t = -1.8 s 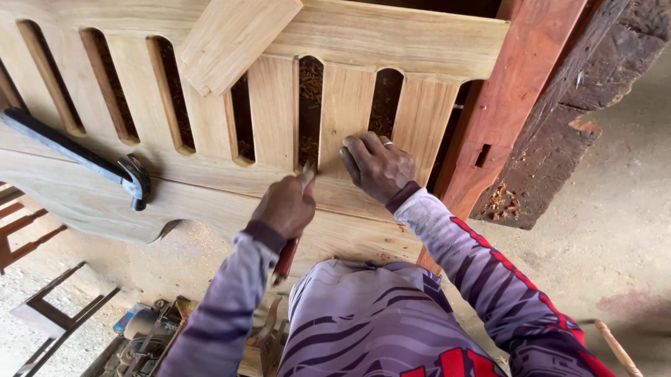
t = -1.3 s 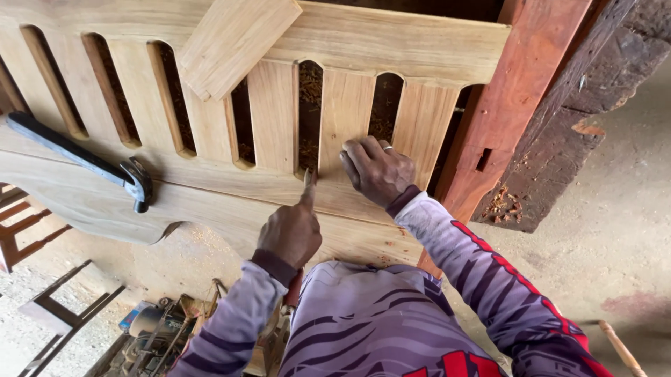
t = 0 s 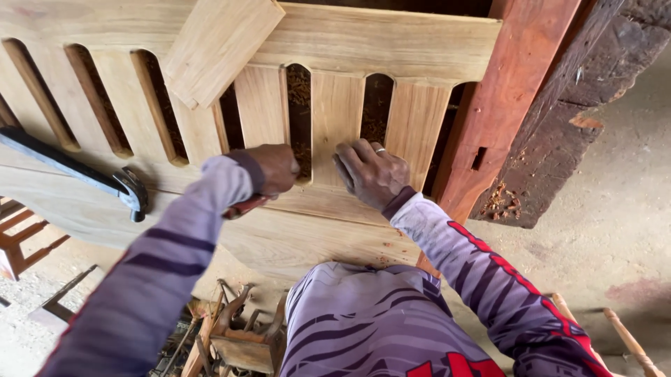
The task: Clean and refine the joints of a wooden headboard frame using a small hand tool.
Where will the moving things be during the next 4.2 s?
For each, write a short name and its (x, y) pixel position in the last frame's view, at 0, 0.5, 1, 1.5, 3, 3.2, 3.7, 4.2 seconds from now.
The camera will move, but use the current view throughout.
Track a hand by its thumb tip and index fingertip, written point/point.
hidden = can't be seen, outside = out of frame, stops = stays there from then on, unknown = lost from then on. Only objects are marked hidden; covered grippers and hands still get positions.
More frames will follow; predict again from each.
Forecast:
slim reddish-brown sanding file: (262, 198) (275, 205) (275, 216) (276, 219) (268, 195) (279, 197) (273, 201) (262, 208)
left hand: (289, 178)/(283, 186) (296, 184)/(293, 183) (297, 191)/(296, 191) (292, 199)/(292, 195) (296, 177)/(286, 185) (302, 178)/(294, 190) (296, 182)/(297, 188) (293, 185)/(293, 191)

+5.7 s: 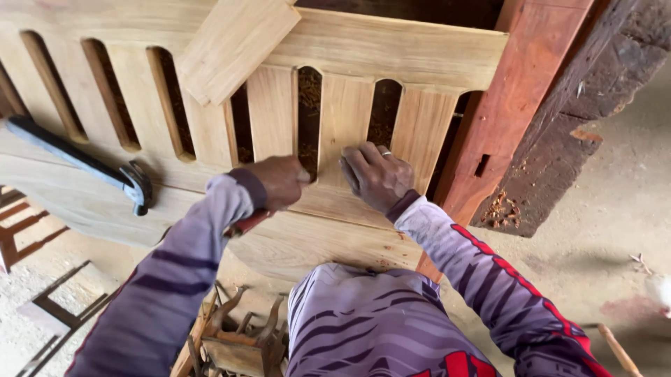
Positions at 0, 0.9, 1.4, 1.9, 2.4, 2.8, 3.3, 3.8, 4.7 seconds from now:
slim reddish-brown sanding file: (264, 212) (267, 220) (271, 236) (283, 243) (298, 248) (296, 240) (319, 235) (274, 215) (252, 254)
left hand: (297, 189)/(297, 195) (297, 189)/(303, 191) (298, 203)/(305, 182) (300, 209)/(307, 184) (306, 215)/(305, 184) (305, 210)/(306, 180) (319, 201)/(320, 189) (295, 182)/(306, 165) (268, 222)/(272, 180)
right hand: (346, 162)/(350, 158) (344, 162)/(348, 158) (344, 160)/(349, 158) (343, 161)/(347, 157) (342, 160)/(348, 157) (343, 160)/(349, 157) (342, 162)/(348, 159) (344, 159)/(349, 156) (300, 204)/(301, 172)

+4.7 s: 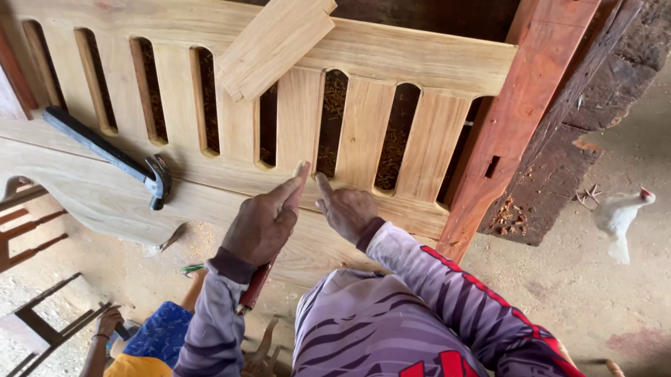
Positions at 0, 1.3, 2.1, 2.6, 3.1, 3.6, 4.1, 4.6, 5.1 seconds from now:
slim reddish-brown sanding file: (274, 239) (283, 201) (290, 208) (290, 205) (286, 210) (300, 196) (295, 200) (297, 199) (292, 212)
left hand: (292, 209)/(299, 171) (311, 188)/(309, 186) (312, 183)/(315, 165) (311, 186)/(311, 171) (314, 186)/(310, 177) (319, 179)/(311, 180) (319, 181)/(313, 179) (313, 189)/(315, 183) (318, 185)/(318, 184)
right hand: (317, 205)/(320, 174) (353, 200)/(363, 187) (354, 197)/(363, 187) (351, 199)/(359, 188) (352, 199)/(359, 188) (353, 199)/(361, 190) stops

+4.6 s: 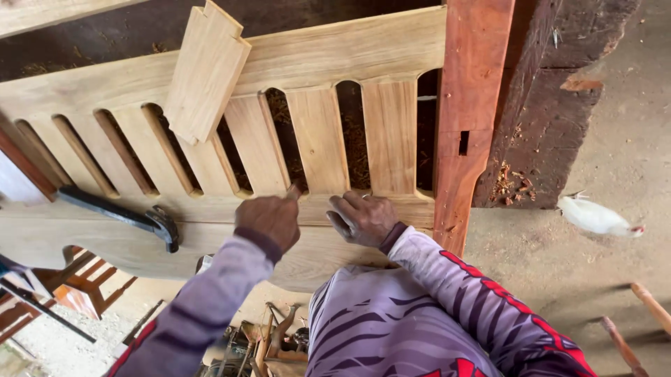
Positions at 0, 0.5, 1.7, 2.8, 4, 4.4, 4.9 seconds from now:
slim reddish-brown sanding file: (276, 222) (273, 236) (285, 231) (293, 235) (290, 240) (296, 231) (303, 211)
left hand: (288, 208)/(291, 200) (291, 204)/(296, 200) (300, 197)/(290, 208) (301, 200)/(298, 202) (299, 214)/(298, 224) (307, 202)/(304, 208) (307, 201)/(304, 210)

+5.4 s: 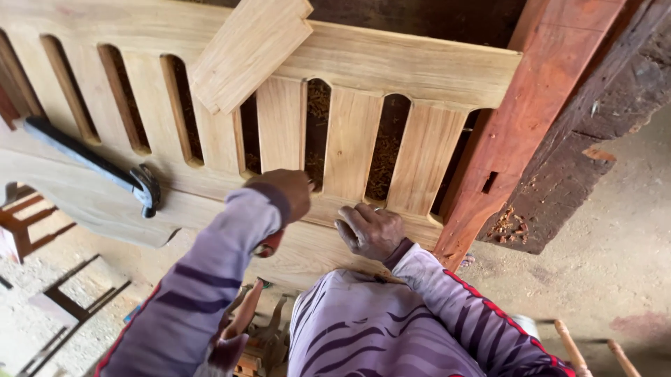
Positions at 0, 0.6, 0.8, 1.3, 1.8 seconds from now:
slim reddish-brown sanding file: (281, 220) (285, 228) (247, 261) (287, 276) (241, 250)
left hand: (306, 194)/(298, 199) (301, 207)/(296, 208) (270, 232)/(283, 230) (287, 251)/(299, 247) (246, 232)/(245, 195)
right hand: (337, 221)/(343, 214) (341, 221)/(345, 213) (339, 223)/(345, 214) (324, 202)/(332, 181) (301, 223)/(312, 197)

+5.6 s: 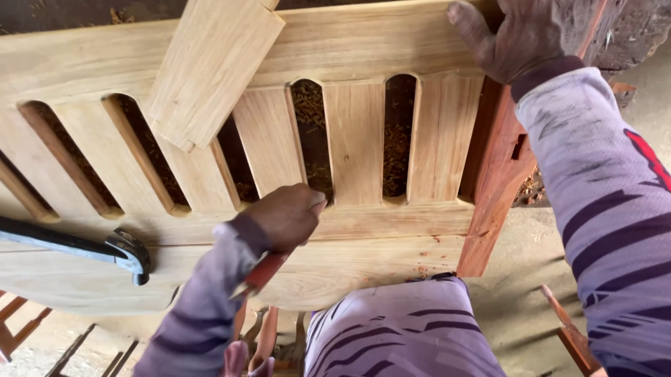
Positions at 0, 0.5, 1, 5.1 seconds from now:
slim reddish-brown sanding file: (281, 249) (281, 263) (296, 251) (300, 236)
left hand: (321, 208)/(312, 223) (315, 222)/(313, 226) (310, 226)/(307, 224) (315, 202)/(311, 205)

